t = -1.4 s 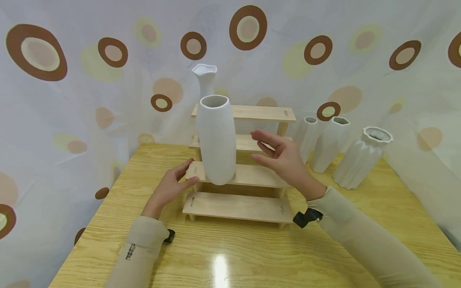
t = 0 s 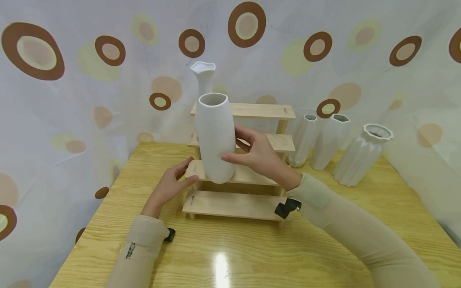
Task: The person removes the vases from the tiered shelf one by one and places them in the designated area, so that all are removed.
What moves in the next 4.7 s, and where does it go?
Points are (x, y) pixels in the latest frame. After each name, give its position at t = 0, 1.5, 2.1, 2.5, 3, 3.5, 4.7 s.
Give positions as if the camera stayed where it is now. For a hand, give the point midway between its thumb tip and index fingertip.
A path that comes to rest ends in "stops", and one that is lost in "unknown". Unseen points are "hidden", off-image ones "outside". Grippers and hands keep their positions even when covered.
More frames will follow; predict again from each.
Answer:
wide smooth white cylindrical vase: (216, 138) (224, 142) (245, 142) (259, 143) (282, 143) (307, 140) (334, 141)
right hand: (229, 142) (232, 144) (251, 145) (266, 146) (287, 146) (311, 145) (337, 145)

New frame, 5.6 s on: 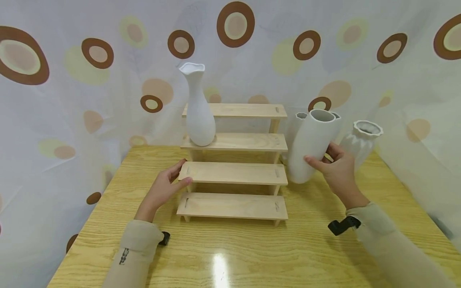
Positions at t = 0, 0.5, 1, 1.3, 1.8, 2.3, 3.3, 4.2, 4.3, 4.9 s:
wide smooth white cylindrical vase: (311, 146) (306, 148) (304, 150) (303, 151) stops
right hand: (313, 149) (308, 150) (306, 151) (304, 151) (302, 152) (300, 152) (309, 152) (314, 155) (314, 155) (306, 154)

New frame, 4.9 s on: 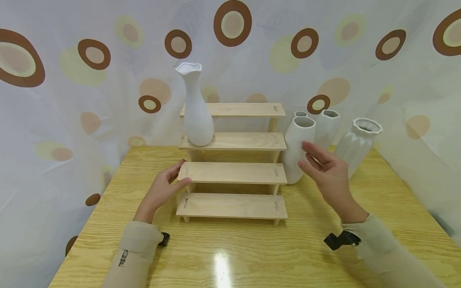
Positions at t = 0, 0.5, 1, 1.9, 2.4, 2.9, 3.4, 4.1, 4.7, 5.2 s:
right hand: (305, 153) (291, 150) (274, 145) (246, 133) (234, 127) (222, 121) (211, 112) (199, 109) (199, 109) (205, 110)

